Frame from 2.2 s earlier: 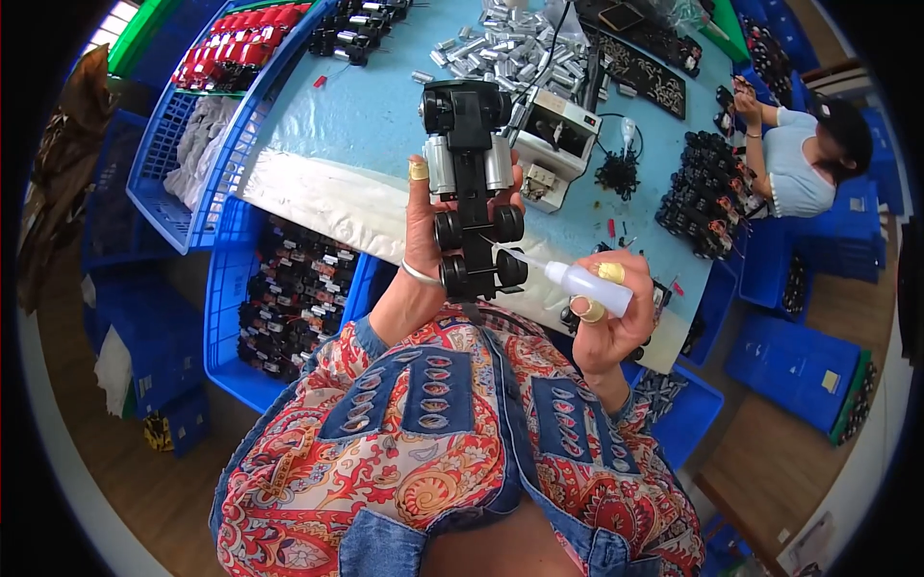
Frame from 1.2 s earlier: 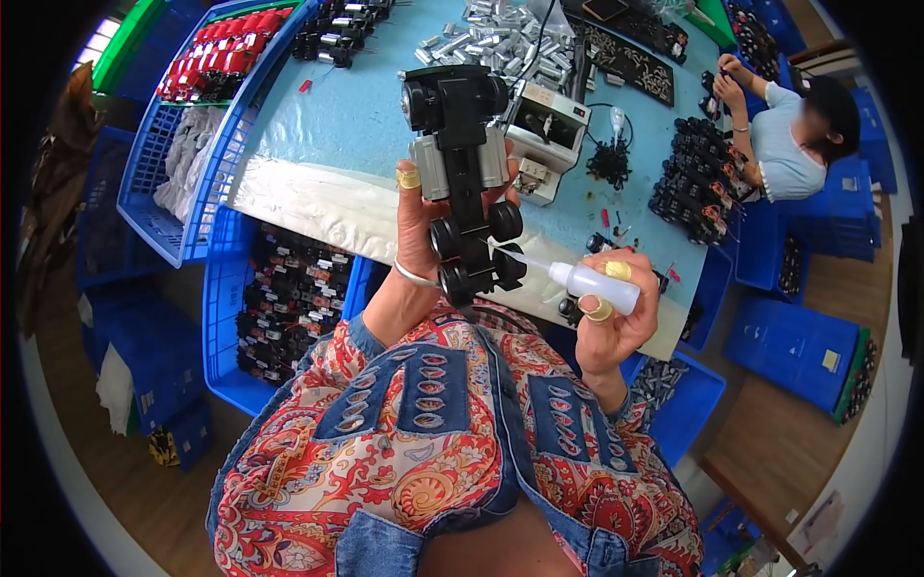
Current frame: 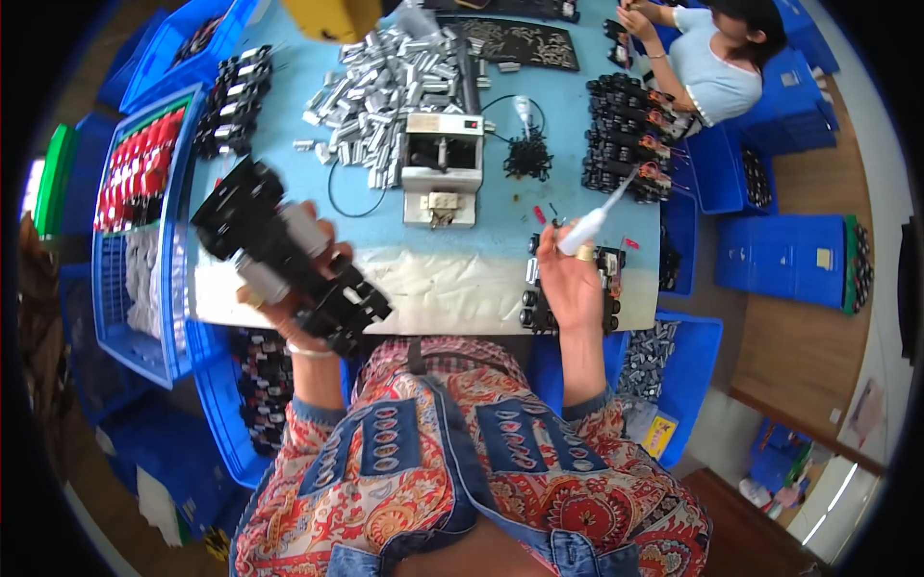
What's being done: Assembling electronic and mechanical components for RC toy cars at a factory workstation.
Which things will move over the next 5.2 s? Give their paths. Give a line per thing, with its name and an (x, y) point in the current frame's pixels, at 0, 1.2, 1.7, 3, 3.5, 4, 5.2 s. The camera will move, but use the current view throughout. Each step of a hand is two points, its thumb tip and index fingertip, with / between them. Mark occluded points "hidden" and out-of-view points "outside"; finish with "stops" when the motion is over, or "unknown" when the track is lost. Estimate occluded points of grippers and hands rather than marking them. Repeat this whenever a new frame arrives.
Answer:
black toy truck chassis: (289, 260) (275, 258) (205, 296) (232, 217) (232, 152) (218, 167) (218, 167)
small white glue bottle: (583, 231) hidden hidden hidden hidden (482, 207) (514, 299)
left hand: (235, 307)/(289, 204) (236, 292)/(284, 209) (208, 312)/(255, 205) (246, 215)/(254, 201) (230, 153)/(235, 138) (539, 292)/(516, 253) unknown
right hand: (584, 243)/(577, 220) (453, 219)/(446, 214) (332, 293)/(330, 282) (424, 235)/(417, 230) (481, 307)/(483, 298) (626, 302)/(637, 296) (506, 308)/(513, 272)

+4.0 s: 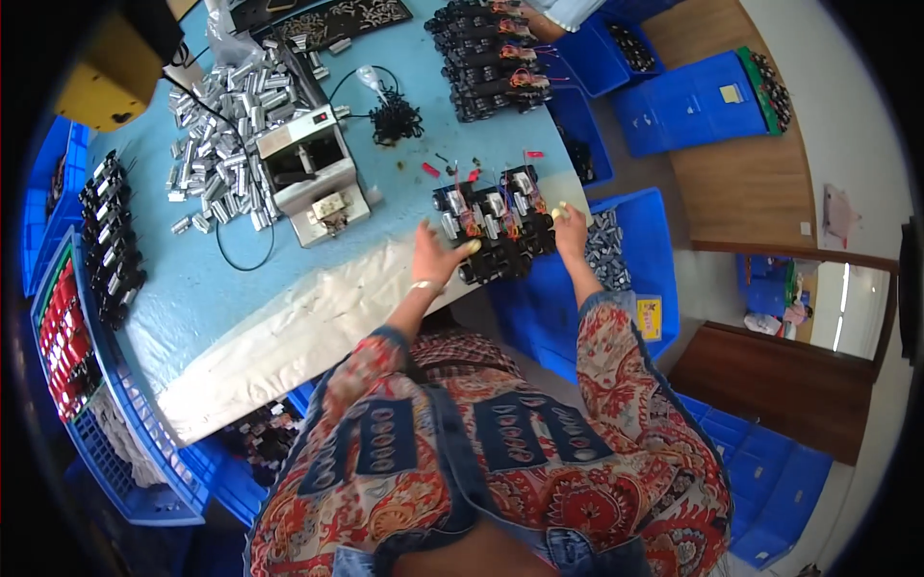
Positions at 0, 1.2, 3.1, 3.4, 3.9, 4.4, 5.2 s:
black toy truck chassis: (462, 235) hidden (247, 392) (242, 437) (236, 405) (209, 379) (247, 383)
small white glue bottle: (372, 195) (437, 273) (449, 326) (452, 327) (452, 306) (408, 192) hidden
right hand: (556, 213)/(564, 202) (435, 286)/(422, 247) (450, 338)/(450, 283) (452, 341)/(447, 287) (450, 316)/(444, 264) (403, 201)/(403, 179) (414, 160)/(409, 153)

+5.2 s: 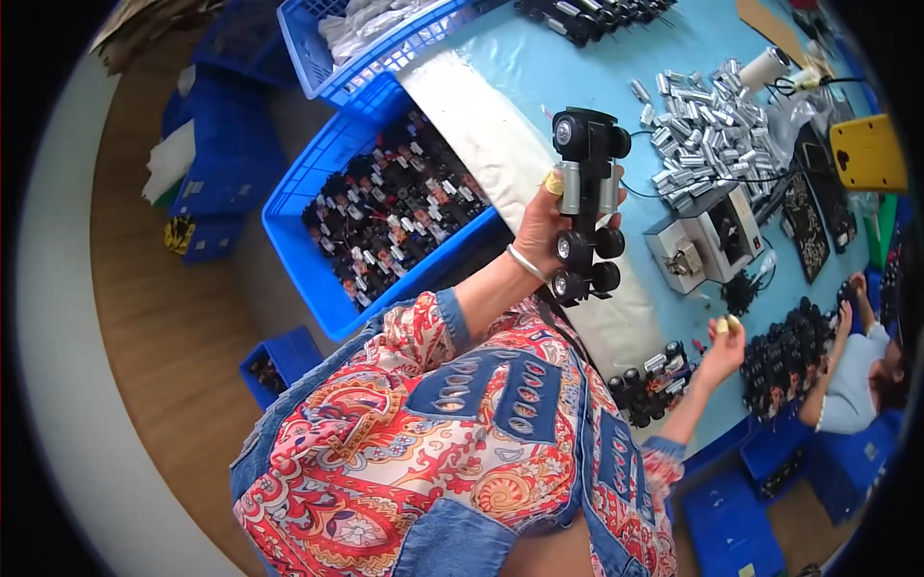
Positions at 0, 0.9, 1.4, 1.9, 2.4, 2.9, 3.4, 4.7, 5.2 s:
black toy truck chassis: (589, 202) (589, 165) (572, 121) (518, 41) (525, 23) stops
black toy truck chassis: (647, 378) (647, 378) (647, 378) (647, 378) (647, 378) (653, 356) (609, 236) (692, 230) (695, 231)
small white glue bottle: hidden hidden hidden hidden hidden (684, 278) (689, 294) (708, 417) (709, 420)
left hand: (546, 164)/(598, 161) (540, 160)/(613, 124) (520, 104)/(598, 110) (518, 51)/(534, 39) (568, 95)/(588, 86) (650, 357)/(658, 313) (582, 179)/(623, 205) (645, 137)/(730, 206) (644, 135)/(730, 194)
right hand: (719, 318)/(722, 313) (598, 253)/(609, 249) (609, 216)/(604, 204) (638, 281)/(639, 275) (649, 405)/(655, 407) (675, 394)/(682, 393) (674, 289)/(692, 285) (684, 408)/(719, 402) (685, 418)/(717, 405)

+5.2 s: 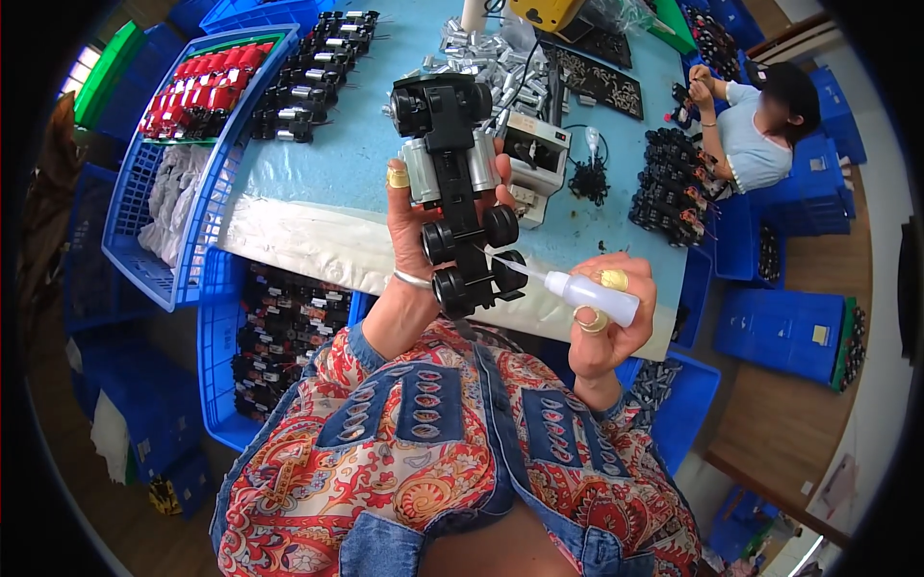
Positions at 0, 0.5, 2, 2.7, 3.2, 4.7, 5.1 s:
black toy truck chassis: (455, 192) (452, 183) (416, 190) (440, 159) (391, 171) (270, 167) (280, 127)
small white glue bottle: (596, 297) (610, 301) (541, 213) stops
left hand: (379, 162)/(480, 135) (369, 206)/(475, 120) (340, 194)/(388, 161) (368, 176)/(431, 136) (355, 213)/(423, 139) (290, 177)/(294, 163) (297, 154)/(305, 135)
right hand: (577, 314)/(601, 280) (602, 311)/(614, 283) (570, 207)/(573, 197) (505, 250)/(509, 242) (467, 257)/(476, 251) (575, 298)/(567, 298) (607, 334)/(606, 337)

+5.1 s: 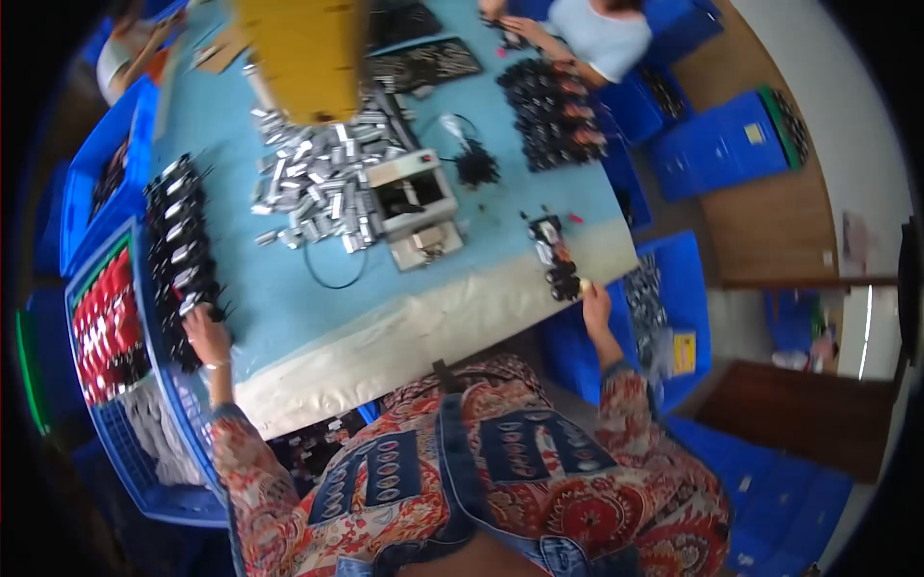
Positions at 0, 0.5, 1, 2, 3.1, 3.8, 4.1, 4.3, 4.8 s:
black toy truck chassis: (195, 325) (207, 349) stops
black toy truck chassis: (554, 257) (531, 266) (397, 340) (362, 346) (355, 379) (366, 370) (349, 353) (326, 360) (339, 370)
small white glue bottle: (460, 232) (460, 232) (472, 229) (516, 398) (551, 375) (542, 351) (584, 241) (551, 217) (466, 221)
left hand: (224, 326)/(217, 305) (542, 261)/(519, 251) (335, 343)/(394, 280) (293, 365)/(348, 278) (311, 438)/(330, 283) (331, 437)/(338, 274) (315, 408)/(313, 282) (283, 422)/(283, 318) (302, 418)/(295, 333)
right hand: (581, 282)/(582, 284) (561, 259)/(546, 259) (467, 236)/(463, 213) (515, 370)/(514, 324) (554, 348)/(549, 304) (539, 338)/(536, 297) (592, 238)/(575, 215) (553, 226)/(543, 212) (476, 207)/(469, 194)

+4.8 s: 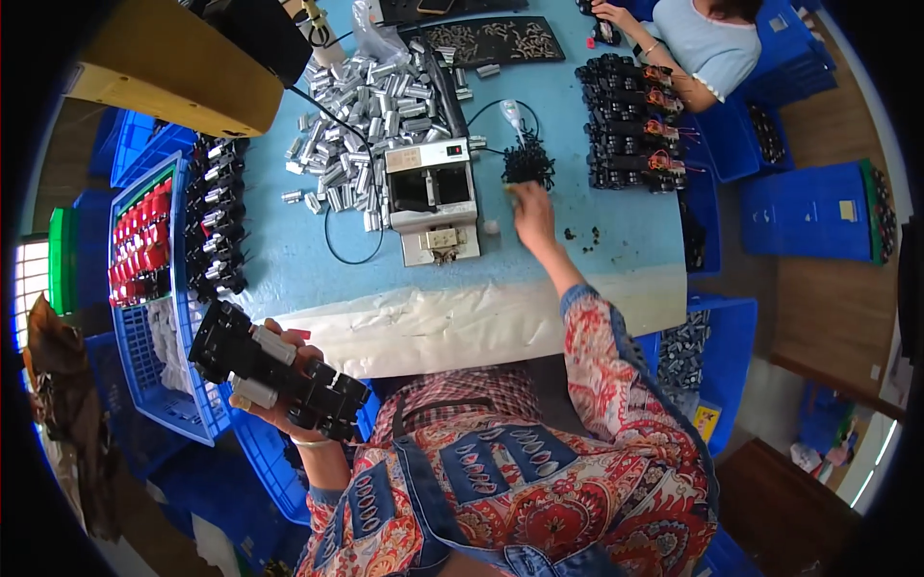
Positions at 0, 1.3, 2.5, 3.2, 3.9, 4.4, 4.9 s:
black toy truck chassis: (277, 375) (254, 387) (255, 321) (214, 299) hidden hidden hidden
left hand: (237, 407)/(255, 324) (223, 438)/(234, 315) (261, 326)/(256, 307) (225, 304)/(220, 287) (366, 341)/(349, 309) (377, 339)/(363, 311) (401, 346)/(384, 308)
right hand: (517, 206)/(512, 189) (358, 389)/(349, 385) (478, 325)/(479, 317) (510, 397)/(513, 398) (470, 431)/(468, 435) (471, 353)/(471, 352) (534, 328)/(531, 323)

